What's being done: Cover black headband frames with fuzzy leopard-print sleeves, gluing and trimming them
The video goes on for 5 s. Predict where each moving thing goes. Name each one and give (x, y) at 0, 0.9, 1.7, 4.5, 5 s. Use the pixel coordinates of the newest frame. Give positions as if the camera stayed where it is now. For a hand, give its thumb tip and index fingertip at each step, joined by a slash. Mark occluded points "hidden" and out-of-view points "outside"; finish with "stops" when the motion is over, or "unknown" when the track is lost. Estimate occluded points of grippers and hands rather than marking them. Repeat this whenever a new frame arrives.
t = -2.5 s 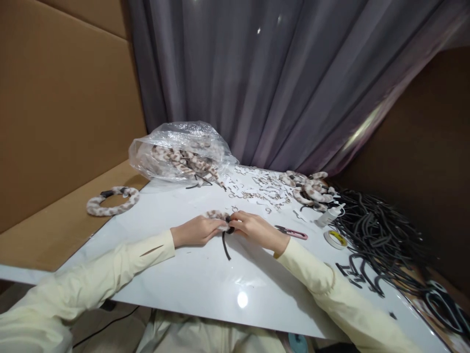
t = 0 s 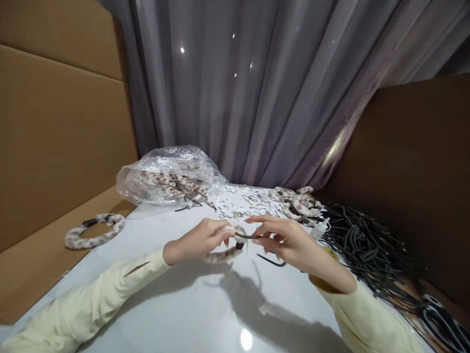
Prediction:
fuzzy leopard-print ring: (224, 248) (221, 259) (220, 252) hidden hidden
black cord strip: (266, 245) (236, 262) (251, 254) hidden hidden
left hand: (234, 230)/(230, 242) (244, 246)/(227, 265) (234, 241)/(232, 259) unknown
right hand: (257, 237)/(254, 244) (249, 254)/(236, 266) (247, 243)/(240, 250) unknown

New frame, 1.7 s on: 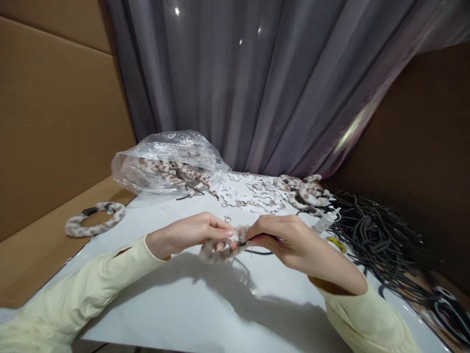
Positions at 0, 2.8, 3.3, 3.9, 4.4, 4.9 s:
fuzzy leopard-print ring: (223, 245) hidden hidden (225, 236) (219, 225) (224, 238)
black cord strip: (257, 249) hidden hidden (253, 244) (265, 236) (241, 219)

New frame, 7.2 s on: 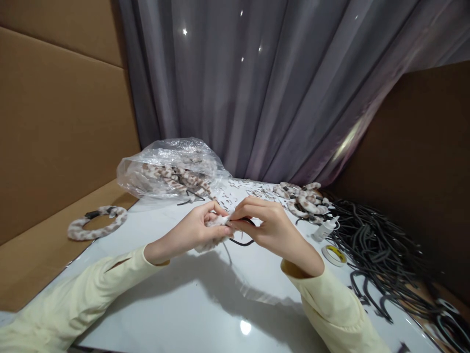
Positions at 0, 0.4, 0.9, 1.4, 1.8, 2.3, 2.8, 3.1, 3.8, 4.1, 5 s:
fuzzy leopard-print ring: (216, 232) (216, 232) (214, 232) (216, 231) (219, 230) (222, 228) (231, 241) (234, 239) (216, 240) (215, 228) (225, 224)
black cord strip: (248, 241) (247, 242) (247, 245) (250, 247) (253, 248) (235, 223) (234, 263) (234, 262) (226, 270) (226, 266) (226, 224)
left hand: (234, 229)/(226, 221) (234, 227)/(226, 220) (233, 225)/(227, 220) (235, 227)/(228, 219) (235, 223)/(226, 222) (232, 230)/(220, 229) (213, 244)/(239, 238) (217, 245)/(241, 245) (230, 217)/(221, 222) (227, 210)/(221, 216) (218, 227)/(226, 229)
right hand: (233, 220)/(231, 225) (231, 220)/(231, 225) (234, 219)/(229, 222) (237, 220)/(233, 223) (242, 222)/(236, 224) (250, 217)/(240, 225) (239, 220)/(231, 232) (237, 220)/(229, 228) (229, 221)/(247, 245) (223, 227)/(218, 234) (234, 231)/(237, 246)

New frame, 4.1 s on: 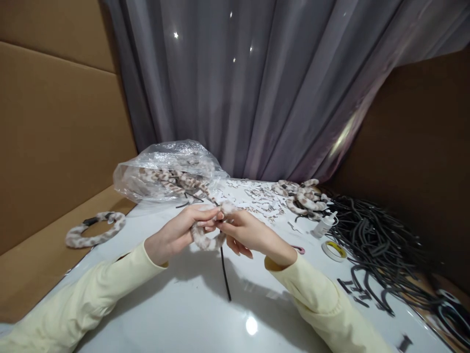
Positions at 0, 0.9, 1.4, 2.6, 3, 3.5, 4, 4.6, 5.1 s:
fuzzy leopard-print ring: (212, 229) (222, 225) (223, 241) (221, 240) (216, 233) (212, 222) (217, 211) stops
black cord strip: (224, 267) (223, 225) (217, 260) (231, 261) (231, 258) (219, 253) (199, 250) (218, 212) (223, 223)
left hand: (223, 211)/(217, 217) (216, 228)/(223, 230) (232, 226)/(225, 227) (233, 223)/(223, 227) (218, 212)/(214, 212) (217, 208)/(214, 210) (224, 212)/(215, 213) (209, 224)/(210, 224) (211, 224)/(217, 224)
right hand: (220, 228)/(216, 235) (231, 232)/(235, 246) (239, 219)/(229, 211) (241, 214)/(230, 213) (232, 230)/(232, 236) (220, 214)/(216, 217) (222, 223)/(222, 219) (219, 223)/(221, 222) (223, 215)/(228, 226)

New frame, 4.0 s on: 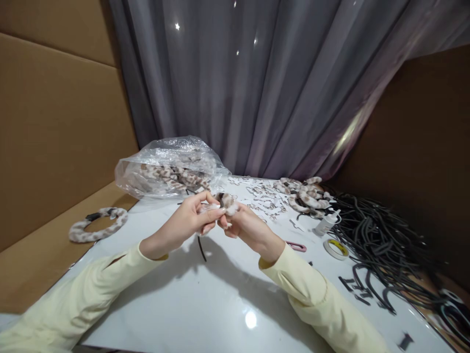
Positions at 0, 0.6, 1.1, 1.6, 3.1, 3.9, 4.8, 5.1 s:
fuzzy leopard-print ring: (219, 208) (219, 208) (221, 210) (222, 212) (225, 231) (213, 219) (223, 214) (223, 213)
black cord strip: (201, 246) (220, 208) (225, 220) (225, 220) (251, 205) (209, 246) (229, 221) (228, 221)
left hand: (226, 208)/(217, 210) (211, 220)/(212, 221) (213, 221)/(219, 220) (220, 224)/(215, 227) (229, 211)/(228, 213) (218, 203)/(216, 207) (220, 223)/(222, 217) (218, 224)/(227, 217)
right hand: (224, 220)/(224, 216) (221, 219)/(223, 218) (225, 212)/(230, 223) (228, 223)/(228, 231) (254, 196)/(241, 183) (218, 215)/(218, 228) (237, 226)/(243, 243) (251, 229)/(239, 234)

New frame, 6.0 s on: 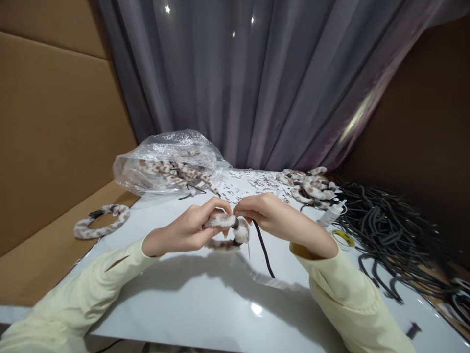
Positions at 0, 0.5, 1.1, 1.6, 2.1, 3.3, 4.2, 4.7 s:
fuzzy leopard-print ring: (227, 230) (219, 217) (220, 207) (223, 212) (222, 222) (222, 222) (220, 208) (222, 207)
black cord strip: (261, 243) (223, 197) (227, 217) (228, 207) (233, 208) (226, 211) (227, 201) (229, 200)
left hand: (222, 226)/(234, 217) (223, 197)/(220, 206) (223, 193)/(219, 194) (215, 209)/(223, 202) (221, 214)/(228, 213) (229, 201)/(228, 209) (224, 196)/(220, 207) (222, 204)/(223, 203)
right hand: (246, 213)/(238, 225) (241, 205)/(236, 215) (228, 206)/(227, 221) (232, 215)/(245, 233) (251, 220)/(240, 223) (253, 195)/(242, 197) (225, 203)/(222, 217) (226, 210)/(231, 229)

